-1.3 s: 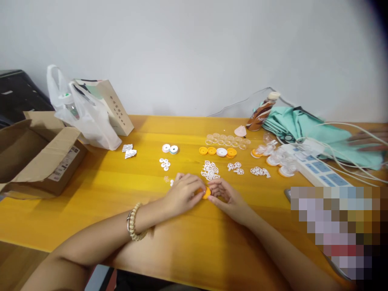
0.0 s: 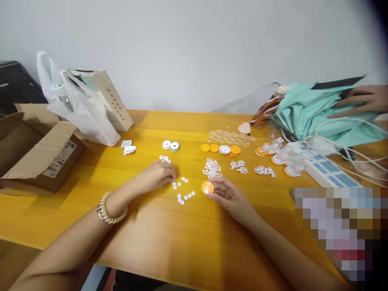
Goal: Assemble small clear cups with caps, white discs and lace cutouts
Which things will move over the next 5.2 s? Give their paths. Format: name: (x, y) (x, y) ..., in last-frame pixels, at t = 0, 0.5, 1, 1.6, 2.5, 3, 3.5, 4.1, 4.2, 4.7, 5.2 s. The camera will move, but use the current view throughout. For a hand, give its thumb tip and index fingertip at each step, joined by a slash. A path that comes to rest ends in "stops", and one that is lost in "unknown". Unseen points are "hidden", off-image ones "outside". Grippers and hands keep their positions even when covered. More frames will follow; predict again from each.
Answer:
orange round cap: (207, 188) (206, 192) (205, 197) (205, 197) (207, 191) (206, 193) (204, 195) (206, 206) (206, 206) stops
small white disc: (207, 188) (206, 192) (205, 197) (204, 197) (207, 191) (205, 193) (204, 195) (205, 207) stops
small white disc: hidden (186, 180) (202, 197) (202, 197) (204, 193) (203, 195) (203, 198) (206, 210) stops
left hand: (174, 178)/(175, 180) (182, 183)/(186, 180) (194, 203)/(201, 201) (194, 203)/(202, 202) (181, 179)/(186, 176) (184, 180)/(187, 180) (190, 186)/(194, 184) (197, 205)/(205, 203) (198, 205)/(205, 203) (196, 204)/(206, 204) (202, 201)/(204, 195)
right hand: (209, 194)/(209, 183) (209, 199)/(207, 187) (207, 204)/(203, 191) (208, 204)/(204, 191) (211, 197)/(207, 185) (210, 197)/(203, 184) (209, 198)/(205, 188) (209, 204)/(198, 197) (209, 204)/(198, 197) (209, 204)/(198, 196) (206, 201)/(199, 197)

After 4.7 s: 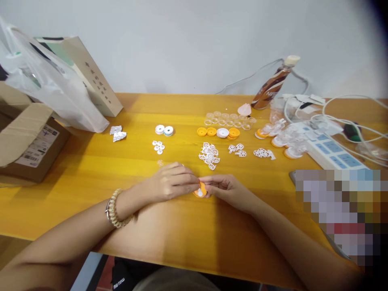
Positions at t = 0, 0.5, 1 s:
left hand: (191, 189)/(201, 188) (197, 185)/(200, 180) (195, 190)/(201, 189)
right hand: (204, 188)/(193, 181) (202, 185)/(194, 182) (198, 192)/(203, 180)

